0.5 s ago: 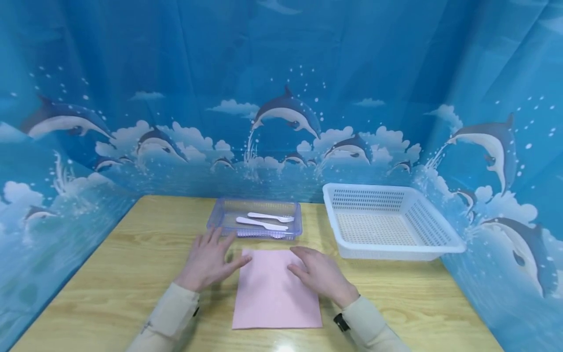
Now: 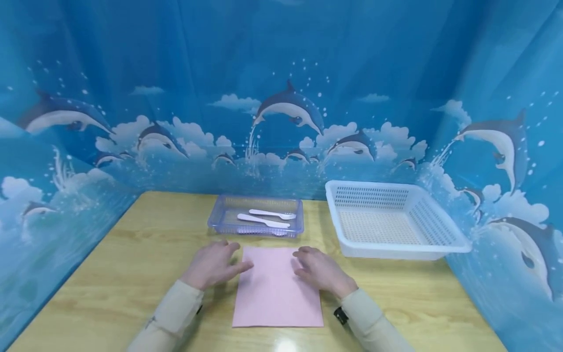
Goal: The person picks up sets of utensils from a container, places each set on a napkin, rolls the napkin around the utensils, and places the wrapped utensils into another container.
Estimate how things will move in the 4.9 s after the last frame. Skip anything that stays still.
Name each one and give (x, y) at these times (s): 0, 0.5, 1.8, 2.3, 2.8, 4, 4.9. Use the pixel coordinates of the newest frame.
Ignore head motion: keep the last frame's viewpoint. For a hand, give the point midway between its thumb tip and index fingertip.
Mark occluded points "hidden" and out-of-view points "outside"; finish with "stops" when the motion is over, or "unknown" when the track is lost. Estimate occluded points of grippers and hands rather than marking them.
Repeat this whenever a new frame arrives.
left hand: (245, 258) (252, 294) (243, 284) (251, 275) (260, 252) (258, 242) (263, 276)
right hand: (294, 265) (296, 274) (298, 281) (295, 278) stops

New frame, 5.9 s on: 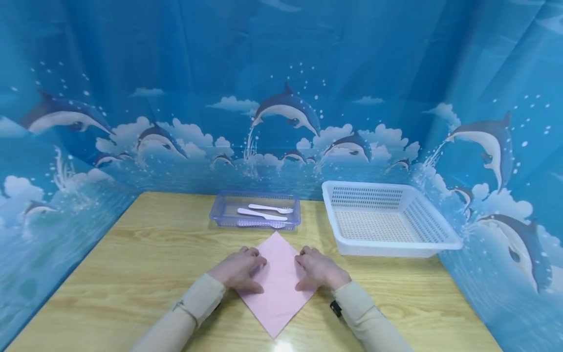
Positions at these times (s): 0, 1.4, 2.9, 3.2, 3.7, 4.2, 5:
left hand: (264, 278) (247, 237) (225, 218) stops
right hand: (295, 275) (282, 251) (267, 220) (264, 222) (260, 222) (262, 224) (264, 226)

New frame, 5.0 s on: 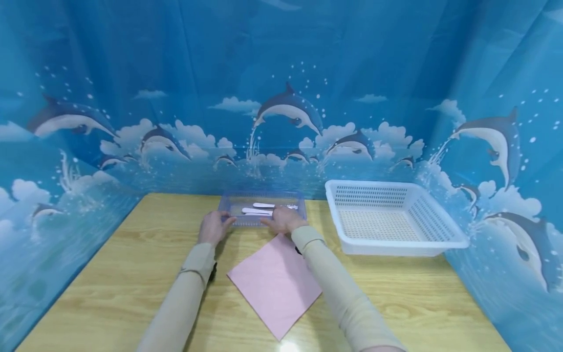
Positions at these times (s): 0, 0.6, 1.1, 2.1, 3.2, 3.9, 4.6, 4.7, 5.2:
white plastic spoon: (267, 214) (268, 210) (271, 203) (277, 203) (281, 235) (282, 250) (280, 253) stops
left hand: (232, 218) (232, 217) (232, 218) (231, 211) (260, 259) (261, 276) stops
right hand: (267, 226) (270, 221) (273, 206) (287, 188) (279, 216) (280, 235) stops

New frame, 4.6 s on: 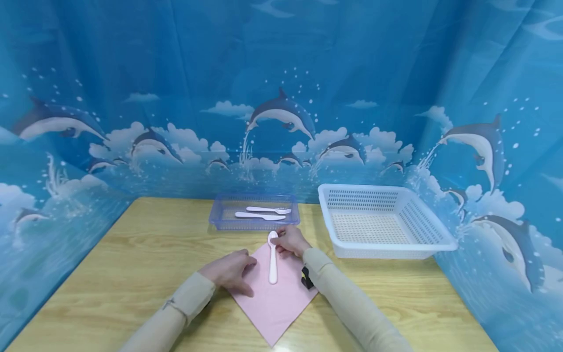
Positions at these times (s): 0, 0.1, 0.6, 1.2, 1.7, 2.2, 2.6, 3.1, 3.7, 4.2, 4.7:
left hand: (253, 283) (253, 283) (254, 281) (253, 282) (255, 282) (254, 282) (253, 259) (240, 239) (230, 218) stops
right hand: (271, 239) (271, 239) (273, 241) (273, 242) (274, 241) (279, 238) (275, 228) (265, 219) (262, 217) (260, 222) (259, 221)

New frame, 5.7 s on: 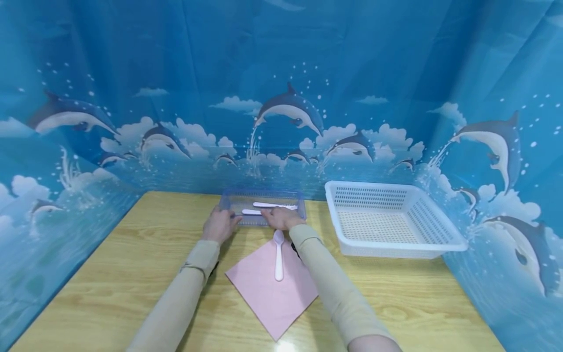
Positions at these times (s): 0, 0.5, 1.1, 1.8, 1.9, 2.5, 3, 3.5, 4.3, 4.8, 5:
white plastic knife: (262, 212) (261, 212) (261, 212) (264, 202) (264, 202) (259, 203) (266, 203) (270, 220) (274, 236) (270, 251) (270, 252)
left hand: (237, 217) (237, 218) (237, 219) (237, 218) (237, 218) (237, 219) (235, 216) (233, 213) (251, 263) (247, 279) (247, 279)
right hand: (264, 214) (263, 215) (261, 214) (264, 203) (263, 203) (263, 204) (277, 192) (277, 195) (272, 212) (270, 228) (270, 233)

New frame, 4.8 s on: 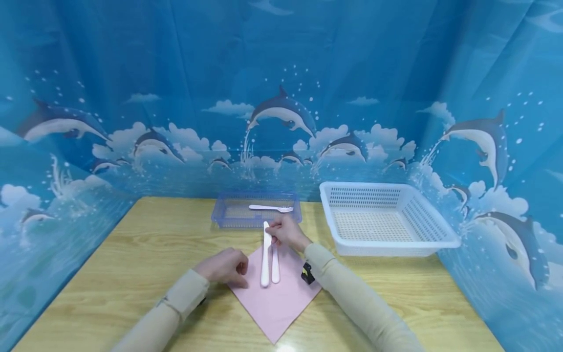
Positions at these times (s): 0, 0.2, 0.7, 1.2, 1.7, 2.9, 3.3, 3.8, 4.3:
left hand: (244, 282) (243, 282) (243, 283) (243, 283) (243, 283) (244, 283) (246, 279) (248, 251) (237, 223)
right hand: (265, 231) (266, 235) (268, 236) (269, 235) (261, 239) (259, 245) (261, 235) (271, 213) (273, 212)

